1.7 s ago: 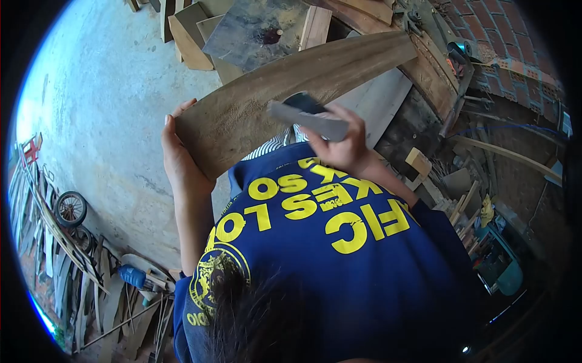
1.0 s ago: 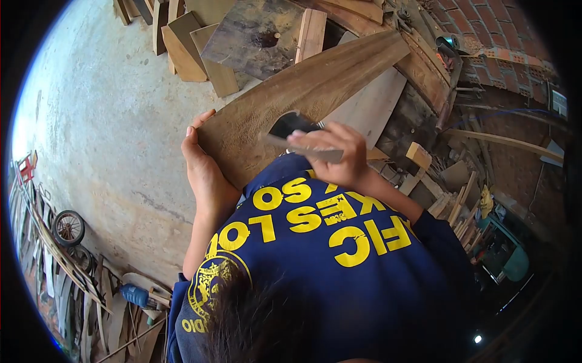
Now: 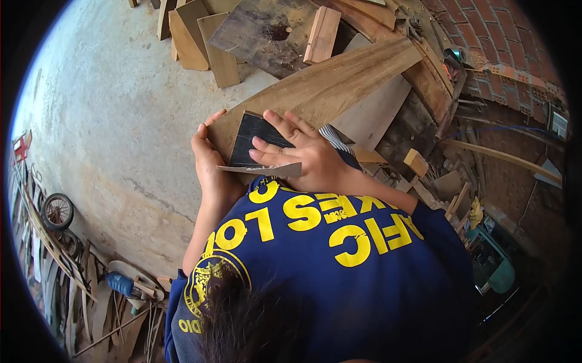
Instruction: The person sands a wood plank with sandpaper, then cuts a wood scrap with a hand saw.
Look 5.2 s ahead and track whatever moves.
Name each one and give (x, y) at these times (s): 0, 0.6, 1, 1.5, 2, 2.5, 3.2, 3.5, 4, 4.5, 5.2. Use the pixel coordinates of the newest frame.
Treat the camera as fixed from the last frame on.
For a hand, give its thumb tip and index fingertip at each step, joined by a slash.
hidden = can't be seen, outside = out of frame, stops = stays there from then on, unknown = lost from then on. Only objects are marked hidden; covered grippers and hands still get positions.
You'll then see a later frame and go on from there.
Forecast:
wide brown wood plank: (314, 95) (311, 111) (400, 85) (478, 71) (163, 52) (129, 119) (212, 80) (213, 64) (205, 24) stops
gray and black sandpaper: (257, 152) (313, 88) (386, 59) (423, 62) (409, 74) (356, 63) (353, 63) (352, 63) (351, 64) (350, 63) (421, 71)
left hand: (200, 126)/(225, 110) (210, 139)/(233, 122) (201, 119)/(226, 103) (239, 108)/(245, 97) unknown
right hand: (272, 172)/(251, 161) (315, 105)/(315, 86) (381, 69)/(384, 66) (417, 64)/(418, 68) (399, 74)/(406, 70) (345, 68)/(359, 62) (339, 70)/(347, 57) (339, 71)/(347, 58) (338, 72)/(346, 57) (335, 73)/(347, 56) (403, 69)/(414, 69)

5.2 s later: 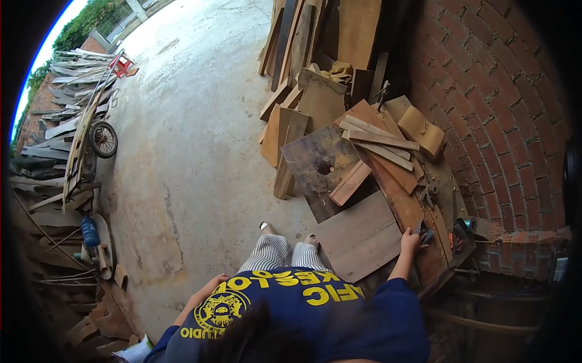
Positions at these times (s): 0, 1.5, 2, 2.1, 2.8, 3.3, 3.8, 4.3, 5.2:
left hand: (232, 288)/(234, 283) (156, 249)/(153, 246) (100, 193)/(101, 192) (104, 197)/(104, 195) (97, 173)/(98, 171) (83, 159)/(83, 159) (48, 146)/(47, 145) (46, 121)/(45, 118) (47, 111)/(46, 110)
right hand: (408, 230)/(418, 232) (230, 162)/(237, 161) (132, 137)/(134, 136) (138, 141)/(141, 140) (125, 126)/(128, 126) (106, 125)/(108, 125) (104, 123)/(107, 123) (98, 111)/(100, 111) (95, 109)/(95, 108)

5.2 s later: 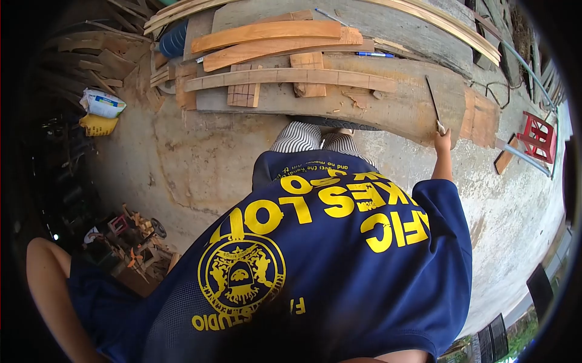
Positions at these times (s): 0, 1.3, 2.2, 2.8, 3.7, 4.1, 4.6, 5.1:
thin hand saw with cloth-wrapped handle: (435, 107) (415, 122) (410, 127) (404, 124) (405, 128) (405, 93) (398, 73) (385, 23)
thin curved wood strip with pencil marks: (291, 76) (291, 76) (291, 76) (291, 76) (291, 76) (291, 76) (270, 67) (292, 14)
right hand: (437, 131)/(447, 126) (396, 142)/(401, 141) (391, 139)/(396, 140) (385, 132)/(393, 138) (385, 142)/(391, 145) (374, 101)/(380, 100) (368, 62)/(374, 64) (378, 22)/(369, 17)

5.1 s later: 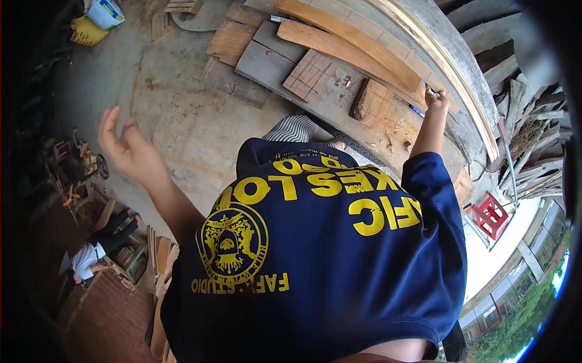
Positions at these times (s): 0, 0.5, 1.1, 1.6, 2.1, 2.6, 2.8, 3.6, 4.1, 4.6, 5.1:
thin hand saw with cloth-wrapped handle: (443, 96) (440, 95) (445, 95) (453, 125) (442, 158) (450, 167) (445, 166) (444, 173) (404, 159) (405, 155) (390, 138)
curved reddish wood piece with notched end: (350, 54) (350, 54) (350, 54) (363, 62) (351, 78) (350, 90) (347, 90) (339, 98) (328, 87) (323, 81) (327, 87)
small wood block with grid lines: (310, 76) (310, 76) (310, 76) (310, 76) (310, 78) (290, 78) (285, 71) (288, 77) (288, 77) (288, 77) hidden
left hand: (130, 122)/(115, 109) (254, 114)/(257, 105) (436, 328)/(442, 312) (464, 221)/(458, 215) (325, 95)/(308, 65) (315, 76)/(290, 57) (301, 82)/(280, 53) (305, 64)/(315, 57) (314, 75)/(319, 64) (340, 72)/(338, 63) (379, 85)/(373, 81)
right hand: (438, 91)/(433, 82) (428, 85)/(427, 85) (423, 81)/(423, 89) (427, 109)/(428, 113) (420, 142)/(423, 139) (406, 159)/(416, 158) (403, 157)/(412, 157) (424, 167)/(419, 163) (394, 167)/(393, 169) (391, 172)/(391, 171) (376, 160)/(380, 158)

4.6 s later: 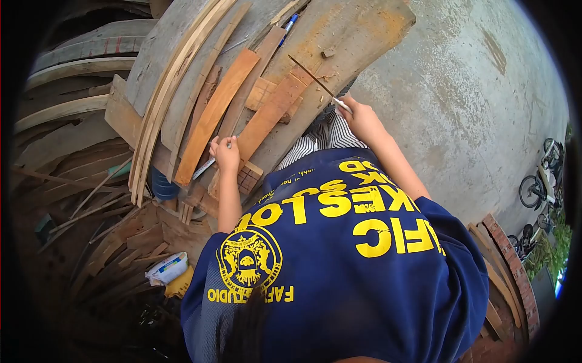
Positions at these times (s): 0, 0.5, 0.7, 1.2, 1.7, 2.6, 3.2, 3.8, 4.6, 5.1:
thin hand saw with cloth-wrapped handle: (321, 84) (307, 88) (301, 84) (302, 82) (313, 87) (313, 88) (304, 83) (325, 96) (309, 89) (305, 84)
curved reddish wood piece with notched end: (259, 127) (266, 118) (268, 119) (268, 125) (264, 125) (258, 130) stops
left hand: (237, 140)/(230, 139) (247, 98)/(246, 101) stops
right hand: (340, 110)/(342, 103) (330, 112)/(330, 105) (322, 105)/(323, 97) (333, 107)/(331, 101) (340, 108)/(339, 104) (340, 111)/(339, 107) (332, 105)/(330, 101) (359, 122)/(356, 115) (336, 115)/(331, 107) (328, 107)/(324, 99)

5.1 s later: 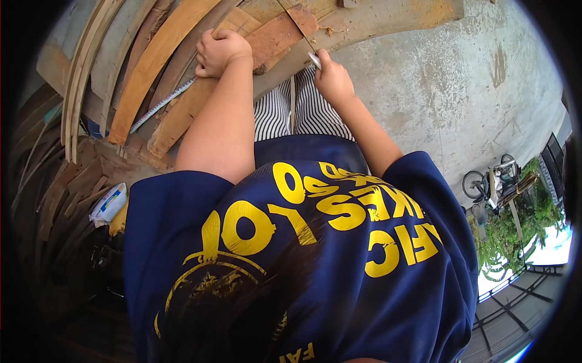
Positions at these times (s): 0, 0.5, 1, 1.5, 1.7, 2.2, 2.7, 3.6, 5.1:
thin hand saw with cloth-wrapped handle: (299, 30) (297, 28) (298, 28) (298, 27) (318, 55) (319, 56) (320, 55) (315, 48) (307, 35)
right hand: (321, 69)/(319, 57) (320, 70)/(317, 56) (318, 64)/(314, 52) (319, 62)/(315, 49) (339, 90)/(336, 79) (340, 97)/(338, 84) (344, 102)/(342, 89) (342, 90)/(341, 82) (340, 78)/(339, 70)

